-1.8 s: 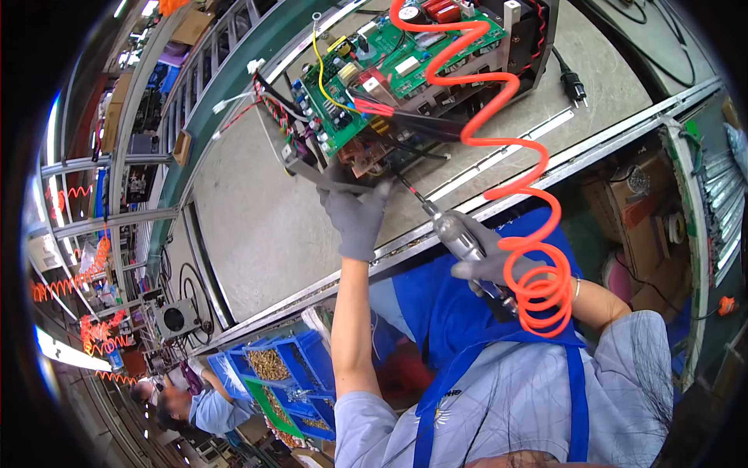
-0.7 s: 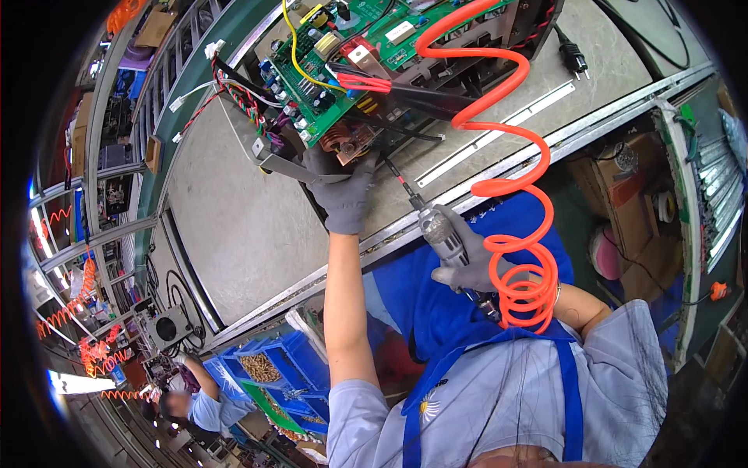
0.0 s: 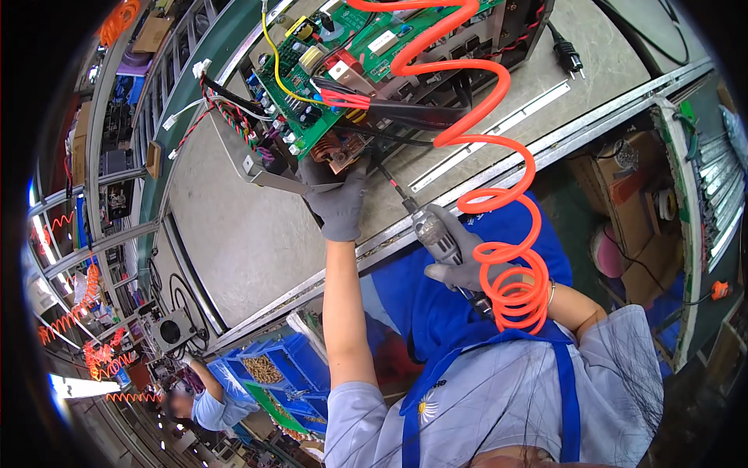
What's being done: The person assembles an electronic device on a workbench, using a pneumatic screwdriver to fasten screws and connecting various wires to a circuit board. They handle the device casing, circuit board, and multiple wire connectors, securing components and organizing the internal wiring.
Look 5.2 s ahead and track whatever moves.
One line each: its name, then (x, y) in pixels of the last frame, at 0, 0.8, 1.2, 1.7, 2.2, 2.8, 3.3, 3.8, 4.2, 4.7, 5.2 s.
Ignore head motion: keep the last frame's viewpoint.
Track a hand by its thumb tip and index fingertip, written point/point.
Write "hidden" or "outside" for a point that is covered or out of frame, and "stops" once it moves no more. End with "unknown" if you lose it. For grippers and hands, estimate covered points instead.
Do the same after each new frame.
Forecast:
silver pneumatic screwdriver: (439, 241) (643, 188) (645, 67) (628, 14) stops
long silver metal rail: (491, 135) (491, 135) (491, 135) (486, 138) (475, 163) outside (398, 48) (371, 41) (379, 25) (380, 37) (367, 45)
left hand: (367, 162)/(326, 143) (365, 161)/(322, 144) (383, 196)/(328, 201) (443, 171)/(441, 164) (379, 195)/(369, 168) (495, 17)/outside (429, 126)/(416, 124) (429, 139)/(420, 127) (410, 137)/(411, 126) (420, 143)/(411, 133) (420, 142)/(414, 128)
right hand: (432, 275)/(433, 216) (643, 175)/(609, 176) (616, 66)/(588, 47) (605, 18)/outside (573, 111)/(553, 83) (637, 10)/outside (501, 25)/outside (430, 19)/outside (416, 29)/(395, 11) (431, 31)/(400, 10) (431, 19)/outside

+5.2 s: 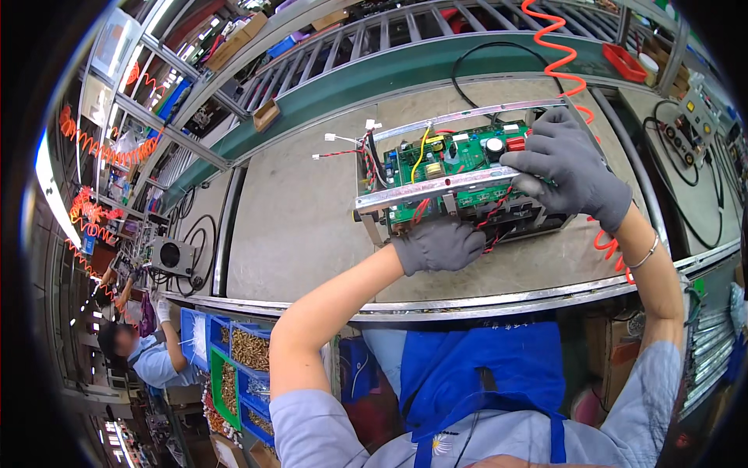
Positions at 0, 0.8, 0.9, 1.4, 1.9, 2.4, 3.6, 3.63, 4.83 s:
long silver metal rail: (473, 178) (482, 177) (480, 179) (487, 183) (491, 179) (491, 178) (478, 184) (477, 186) (477, 175)
left hand: (469, 252)/(470, 241) (408, 207)/(391, 167) (383, 202)/(361, 164) (377, 219)/(374, 185) (410, 217)/(390, 171) (429, 220)/(389, 167) (377, 232)/(356, 192) (378, 233)/(354, 192) (249, 351)/(248, 343)
right hand: (518, 182)/(510, 161) (518, 184)/(508, 163) (518, 184)/(508, 163) (520, 189)/(512, 168) (515, 185)/(510, 164) (506, 192)/(500, 158) (458, 198)/(445, 174) (458, 199)/(447, 174) (509, 292)/(503, 260)

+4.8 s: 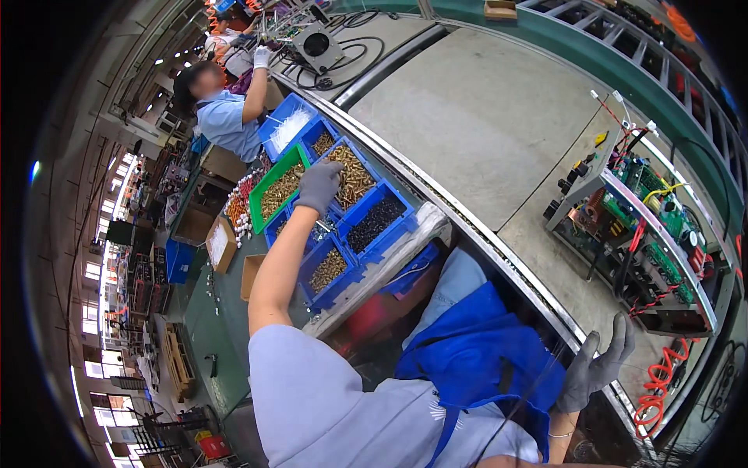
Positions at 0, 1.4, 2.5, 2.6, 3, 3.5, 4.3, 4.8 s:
small brass screw: hidden (528, 285) (691, 308) (692, 310) hidden hidden (680, 198) (653, 259)
left hand: (335, 174)/(340, 167) (534, 254)/(526, 272) (581, 332)/(585, 327) (580, 330)/(584, 326) (594, 344)/(602, 333) (620, 304)/(621, 300) (629, 222)/(653, 206) (631, 230)/(660, 217)
right hand: (599, 339)/(622, 315) (541, 304)/(552, 287) (684, 316)/(690, 321) (686, 314)/(690, 320) (686, 313)/(709, 314) (607, 323)/(620, 320) (678, 207)/(673, 196) (649, 267)/(647, 262)

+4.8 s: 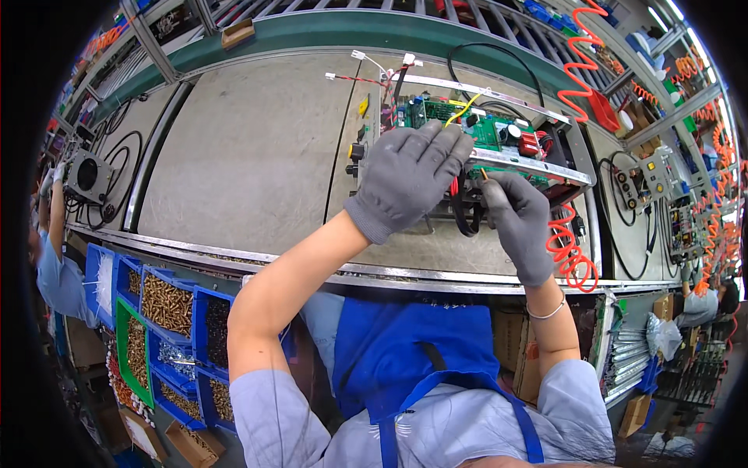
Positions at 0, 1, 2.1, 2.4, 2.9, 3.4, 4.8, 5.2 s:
open electronic device chassis with green circuit board: (473, 158) (473, 158) (455, 107) (443, 130) (415, 180) (402, 178) stops
silver pneumatic screwdriver: (567, 220) (567, 220) (567, 220) (567, 220) (567, 220) (567, 220) (681, 236) (648, 117)
left hand: (443, 167)/(467, 136) (448, 171)/(473, 142) (424, 64)/(420, 52) (400, 84)/(400, 74) (346, 131)/(357, 99) (390, 202)/(400, 185) (420, 170)/(435, 170) (372, 141)/(400, 144)
right hand: (484, 185)/(479, 181) (477, 180)/(483, 170) (491, 119)/(496, 123) (481, 139)/(486, 141) (470, 209)/(474, 199) (512, 215)/(523, 177) (671, 227)/(680, 198) (629, 149)/(651, 59)

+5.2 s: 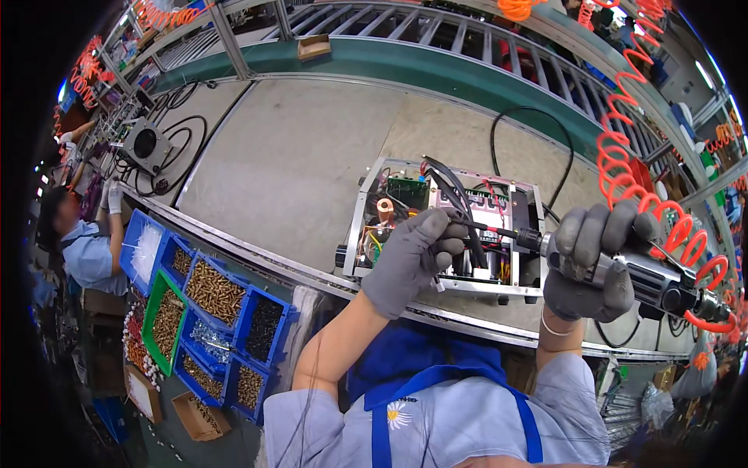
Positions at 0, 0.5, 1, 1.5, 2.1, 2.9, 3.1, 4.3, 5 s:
silver pneumatic screwdriver: (619, 271) (606, 240) (620, 238) (615, 229) (549, 117) (488, 74) (468, 73) (552, 103) hidden
left hand: (438, 211)/(458, 215) (434, 202)/(451, 211) (444, 188)/(462, 200) (454, 187)/(465, 199) (419, 189)/(424, 170) (421, 190)/(426, 168) (422, 189)/(426, 169) (410, 188)/(415, 154) (377, 193)/(365, 182)
right hand: (617, 272)/(657, 206) (609, 241)/(629, 160) (628, 240)/(647, 169) (627, 225)/(647, 160) (522, 103)/(528, 76) (460, 66)/(458, 55) (446, 61)/(442, 57) (547, 84)/(544, 66) (545, 229)/(534, 225)

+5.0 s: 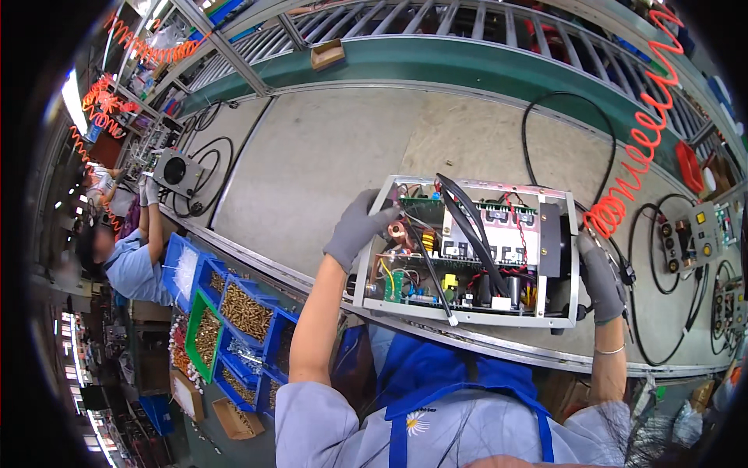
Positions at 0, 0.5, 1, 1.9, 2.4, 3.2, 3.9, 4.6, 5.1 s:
open electronic device chassis with green circuit board: (467, 252) (469, 257) (473, 212) (477, 231) stops
silver pneumatic screwdriver: hidden hidden hidden hidden hidden (636, 371) (602, 424) (625, 429) (615, 428)
long silver metal rail: hidden hidden (484, 181) (479, 252) stops
left hand: (394, 212)/(384, 197) (391, 230)/(384, 223) (340, 199)/(358, 192) (302, 327)/(285, 317) (288, 388)/(281, 390) (280, 352)/(284, 345) (431, 325)/(448, 322) (453, 246)/(433, 220) (407, 256)/(413, 257)
right hand: (582, 242)/(571, 234) (572, 185)/(560, 205) (617, 189)/(608, 211) (610, 269)/(624, 247) (615, 274)/(616, 258) (633, 378)/(659, 343) (582, 433)/(606, 406) (630, 446)/(655, 430) (620, 454)/(658, 434)

